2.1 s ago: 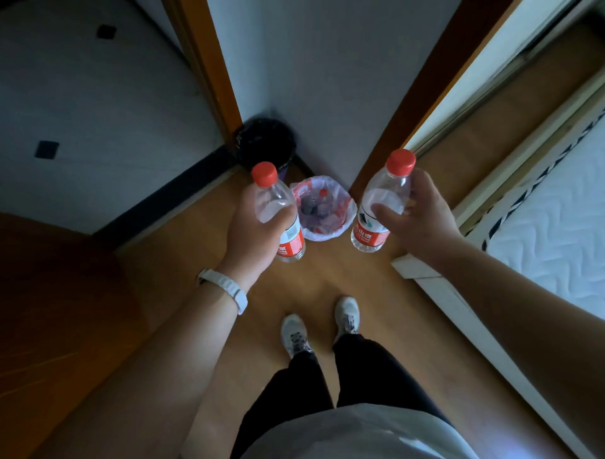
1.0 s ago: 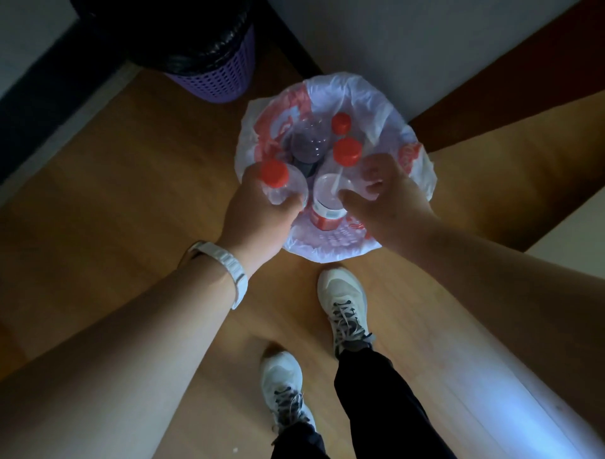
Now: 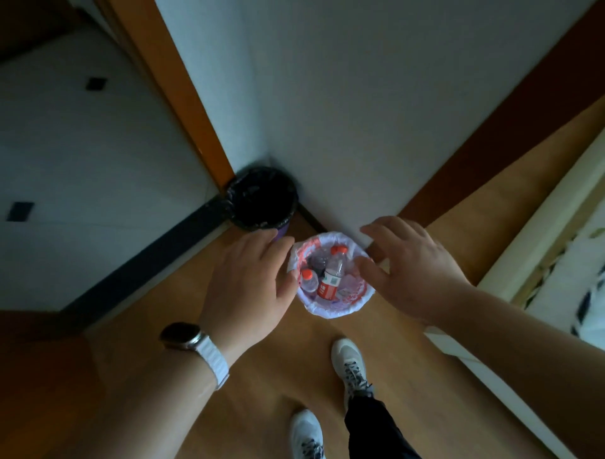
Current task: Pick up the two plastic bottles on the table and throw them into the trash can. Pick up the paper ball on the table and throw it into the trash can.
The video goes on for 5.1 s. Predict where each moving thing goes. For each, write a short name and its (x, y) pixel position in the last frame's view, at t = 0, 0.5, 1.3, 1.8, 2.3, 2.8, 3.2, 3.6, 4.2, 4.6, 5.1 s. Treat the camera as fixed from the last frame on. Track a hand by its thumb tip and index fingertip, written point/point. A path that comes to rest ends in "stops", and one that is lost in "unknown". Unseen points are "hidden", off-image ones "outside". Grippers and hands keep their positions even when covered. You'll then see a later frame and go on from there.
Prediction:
left hand: (292, 271)/(286, 241) (334, 379)/(326, 240) unknown

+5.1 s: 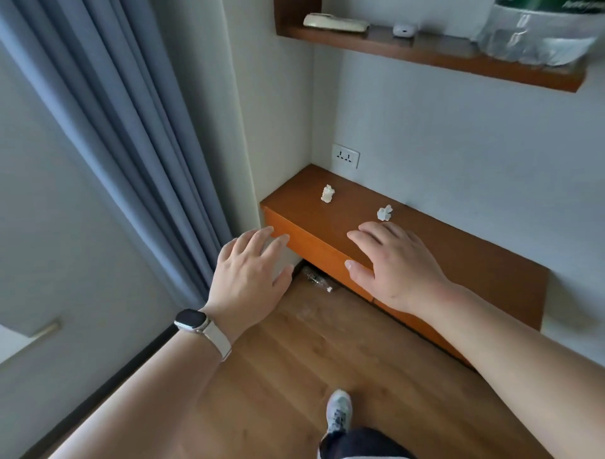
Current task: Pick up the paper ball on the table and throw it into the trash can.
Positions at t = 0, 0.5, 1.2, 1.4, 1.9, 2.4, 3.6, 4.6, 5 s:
crumpled white paper ball: (327, 194) (327, 194) (327, 194) (327, 194) (326, 199) (326, 196) (511, 273) outside outside
crumpled white paper ball: (385, 213) (385, 213) (385, 213) (385, 213) (375, 221) (365, 216) (575, 340) outside hidden
left hand: (286, 264)/(281, 239) (313, 201)/(311, 188) (332, 187)/(330, 176) (331, 192)/(333, 182) (325, 202)/(331, 194) (326, 193)/(328, 192) (514, 269)/(530, 266) outside outside
right hand: (351, 261)/(354, 238) (346, 205)/(350, 196) (368, 200)/(375, 195) (373, 208)/(381, 200) (375, 219)/(376, 212) (362, 212)/(366, 208) (564, 326)/(589, 323) outside unknown

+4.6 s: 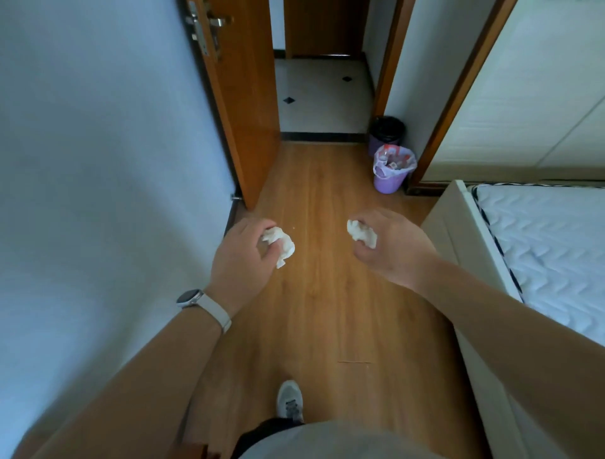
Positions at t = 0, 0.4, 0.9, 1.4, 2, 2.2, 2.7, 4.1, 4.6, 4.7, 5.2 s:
crumpled white paper ball: (280, 244) (292, 179) (359, 127) (387, 86) (356, 48) (350, 39) (358, 34) (389, 25) (389, 74) (388, 84) (383, 117)
crumpled white paper ball: (361, 233) (365, 175) (412, 134) (434, 97) (393, 54) (382, 53) (388, 45) (407, 36) (401, 78) (399, 89) (388, 122)
left hand: (277, 240)/(274, 227) (291, 175)/(290, 164) (359, 123)/(357, 115) (387, 83)/(385, 77) (357, 45)/(356, 41) (351, 36)/(350, 33) (358, 32)/(358, 29) (390, 24)/(392, 24) (390, 72)/(392, 73) (389, 83)/(391, 83) (384, 115)/(386, 116)
right hand: (358, 242)/(354, 222) (359, 182)/(360, 165) (405, 139)/(408, 126) (428, 99)/(430, 87) (389, 56)/(391, 48) (378, 54)/(379, 47) (386, 44)/(388, 39) (403, 36)/(409, 37) (399, 77)/(404, 79) (397, 87)/(401, 89) (388, 120)/(395, 122)

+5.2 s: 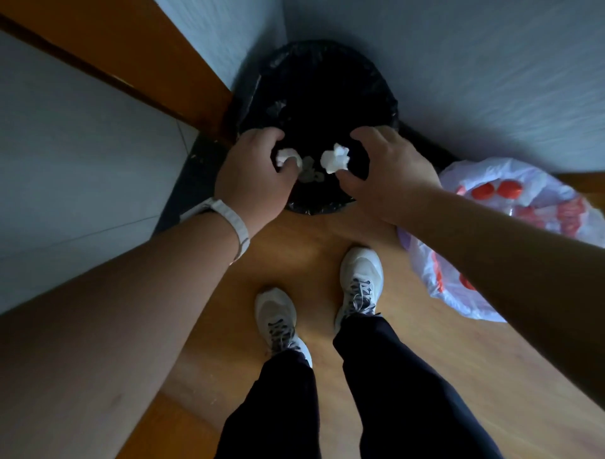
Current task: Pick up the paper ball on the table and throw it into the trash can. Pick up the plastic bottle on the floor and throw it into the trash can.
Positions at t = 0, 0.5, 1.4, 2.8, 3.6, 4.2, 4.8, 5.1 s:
crumpled white paper ball: (288, 159) (300, 154) hidden hidden hidden hidden hidden hidden
crumpled white paper ball: (335, 159) (351, 167) hidden hidden hidden hidden hidden hidden
left hand: (292, 156)/(282, 134) (299, 165)/(292, 76) unknown
right hand: (340, 167)/(353, 127) (444, 168)/(469, 91) unknown

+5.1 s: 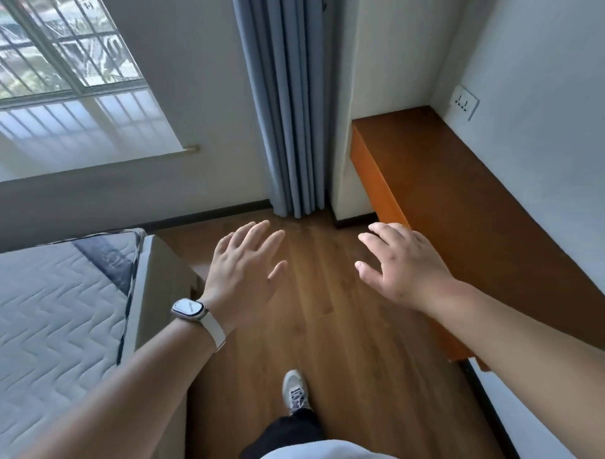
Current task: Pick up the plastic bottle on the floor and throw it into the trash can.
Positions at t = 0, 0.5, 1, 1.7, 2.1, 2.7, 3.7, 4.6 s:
clear plastic bottle with green label: (383, 233) (383, 233) (383, 233) (383, 233) (383, 233) (383, 233) (383, 233) (325, 216)
left hand: (280, 266)/(275, 236) (255, 182)/(252, 161) (270, 138)/(267, 127) (302, 102)/(298, 95) (295, 126)/(294, 119) (312, 207)/(314, 200) (348, 235)/(350, 228) (306, 218)/(307, 212)
right hand: (360, 261)/(365, 240) (306, 171)/(318, 160) (306, 128)/(313, 122) (329, 100)/(332, 100) (312, 119)/(318, 118) (324, 205)/(329, 204) (376, 236)/(385, 226) (323, 223)/(329, 213)

